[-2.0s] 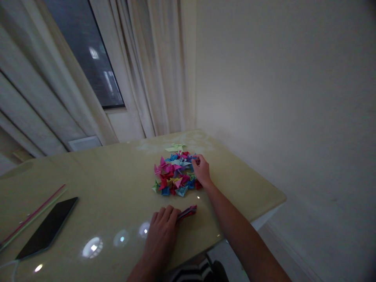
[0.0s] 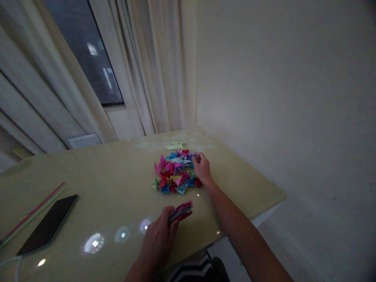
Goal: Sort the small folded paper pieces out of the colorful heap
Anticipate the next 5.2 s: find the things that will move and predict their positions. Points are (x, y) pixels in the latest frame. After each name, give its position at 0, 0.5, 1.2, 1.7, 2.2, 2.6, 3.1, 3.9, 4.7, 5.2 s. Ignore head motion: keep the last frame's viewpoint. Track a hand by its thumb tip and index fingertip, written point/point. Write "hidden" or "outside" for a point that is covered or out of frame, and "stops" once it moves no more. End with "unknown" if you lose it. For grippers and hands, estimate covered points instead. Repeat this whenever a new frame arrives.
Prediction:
stack of folded paper triangles: (180, 212) (179, 215) (180, 220) (182, 217) (165, 163) (169, 150) (172, 139) hidden hidden hidden
heap of colorful origami pieces: (176, 172) (176, 172) (176, 172) (176, 172) (176, 172) (176, 172) (176, 172) (176, 158) (173, 161) (170, 143)
large red paper triangle: hidden (177, 225) (179, 228) (181, 225) (167, 169) (171, 186) stops
left hand: (174, 216)/(176, 212) (167, 216)/(177, 212) (166, 216)/(172, 225) (170, 214)/(174, 222) (161, 165)/(160, 172) (168, 142)/(163, 152) (170, 132)/(170, 141) (176, 159)/(176, 151) (171, 174)/(170, 154) (168, 148)/(169, 138)
right hand: (193, 157)/(192, 155) (192, 157)/(192, 155) (192, 157)/(191, 156) (193, 157)/(192, 155) (195, 153)/(195, 152) (198, 154)/(197, 155) (199, 154)/(199, 154) (173, 153)/(175, 151) (177, 168)/(174, 149) (177, 148)/(175, 141)

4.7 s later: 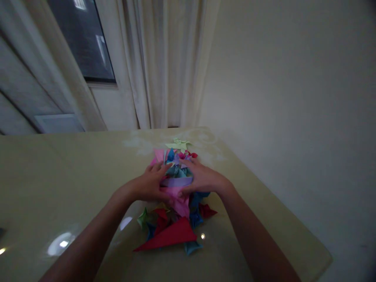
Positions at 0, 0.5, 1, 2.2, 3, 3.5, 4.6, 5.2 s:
heap of colorful origami pieces: (177, 183) (178, 161) (171, 183) (170, 192) (173, 193) (172, 185) (172, 199) (173, 204)
left hand: (170, 200)/(171, 165) (171, 165)/(174, 147) (164, 155)/(165, 159) (168, 155)/(166, 154) (174, 187)/(173, 162) (179, 170)/(175, 138) (167, 170)/(161, 158) (176, 171)/(181, 154)
right hand: (180, 194)/(178, 161) (184, 164)/(182, 152) (190, 150)/(187, 151) (189, 148)/(189, 148) (177, 165)/(179, 164) (175, 158)/(178, 145) (179, 161)/(182, 152) (177, 155)/(178, 149)

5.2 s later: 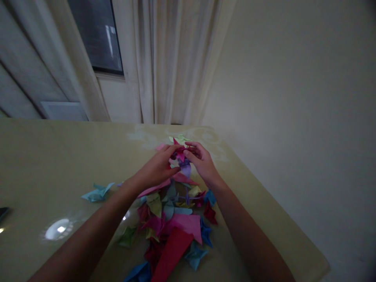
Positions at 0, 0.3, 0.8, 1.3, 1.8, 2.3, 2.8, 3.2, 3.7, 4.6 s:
heap of colorful origami pieces: (175, 200) (175, 210) (177, 217) (174, 228) (173, 209) (173, 192) (176, 195) (170, 192) (172, 199) (167, 227)
large red paper triangle: (173, 249) (173, 249) (166, 250) (168, 267) (171, 235) (151, 182) (165, 173) (153, 188) (147, 196) (130, 218)
left hand: (180, 167)/(186, 150) (165, 175)/(163, 158) (177, 218)/(172, 178) (158, 206)/(156, 173) (170, 239)/(172, 194) (151, 187)/(140, 166) (176, 171)/(169, 150) (162, 178)/(157, 159) (171, 190)/(161, 153) (170, 167)/(171, 144)
right hand: (183, 151)/(184, 145) (194, 174)/(192, 163) (178, 186)/(177, 178) (188, 206)/(185, 185) (172, 224)/(174, 193) (187, 169)/(194, 157) (166, 162)/(166, 158) (181, 135)/(187, 133) unknown

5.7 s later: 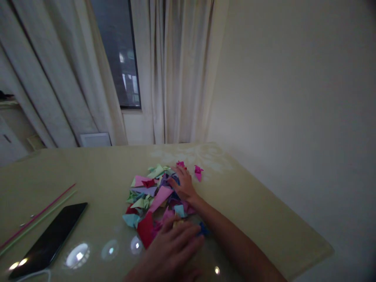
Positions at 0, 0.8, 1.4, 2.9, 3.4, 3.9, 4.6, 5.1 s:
heap of colorful origami pieces: (159, 200) (124, 196) stops
large red paper triangle: (145, 228) (107, 223) stops
small dark blue origami boat: (203, 229) (203, 229) (191, 210) (197, 181) (199, 184) (198, 182) (185, 176) (189, 183)
blue origami crane: hidden hidden (153, 179) (170, 182) (192, 187) (196, 190) (186, 190) (191, 193)
left hand: (195, 257)/(203, 238) (158, 208)/(162, 204) (179, 220)/(191, 217) (172, 176)/(171, 178) (185, 180)/(188, 181) (190, 194)/(193, 188) (184, 179)/(183, 178) (190, 186)/(191, 188)

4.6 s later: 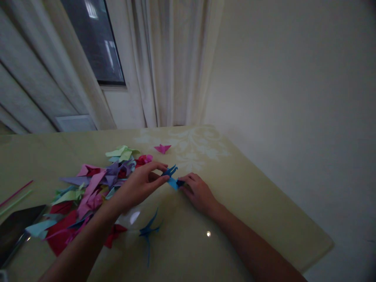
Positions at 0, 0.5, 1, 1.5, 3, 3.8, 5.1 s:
small dark blue origami boat: (170, 172) (176, 178) (182, 183) (180, 207) stops
blue origami crane: (175, 183) (178, 190) (196, 168) (190, 177) (189, 182) stops
pink origami crane: (147, 159) (147, 159) (147, 159) (147, 159) (173, 185) (180, 184) (180, 184)
red origami crane: (140, 162) (140, 162) (140, 162) (140, 162) (140, 162) (153, 171) (171, 184)
small magenta origami crane: (163, 149) (163, 149) (163, 149) (163, 149) (163, 149) (161, 148) (199, 174)
left hand: (168, 176)/(169, 172) (177, 182)/(179, 184) (178, 191)/(185, 181) (158, 179)/(163, 171) (172, 182)/(175, 180) (150, 172)/(153, 170) (131, 188)/(136, 184)
right hand: (182, 186)/(178, 181) (182, 186)/(182, 184) (194, 171)/(196, 169) (191, 176)/(191, 174) (193, 180)/(191, 178) (165, 148)/(166, 148) (199, 180)/(196, 170)

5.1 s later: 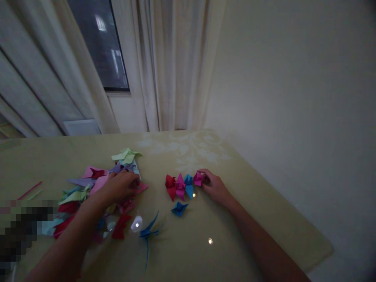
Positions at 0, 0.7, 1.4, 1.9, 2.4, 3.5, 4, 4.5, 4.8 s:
blue origami crane with thin wings: (147, 233) (147, 233) (147, 233) (141, 206) (162, 177) stops
light blue paper triangle: hidden (156, 158) (190, 185) (174, 252) (168, 246) (171, 267) stops
small dark red origami boat: (122, 226) (122, 226) hidden hidden hidden (143, 235) (166, 220) (164, 222) hidden
small pink origami boat: (128, 206) (128, 206) (128, 206) (128, 206) (128, 206) (128, 206) (128, 206) (145, 218) (161, 225)
left hand: (134, 190)/(139, 186) (145, 156)/(146, 149) (142, 225)/(150, 215) (141, 208)/(140, 206) (145, 182)/(146, 175) (149, 220)/(150, 224) (156, 218)/(162, 213) (145, 215)/(155, 207) (154, 221)/(165, 212)
right hand: (200, 184)/(196, 174) (211, 174)/(207, 165) (198, 190)/(197, 191) (188, 238)/(184, 241) (185, 242)/(180, 242) (178, 213)/(178, 208) (176, 212)/(174, 205) (172, 220)/(171, 204) (165, 236)/(164, 210)

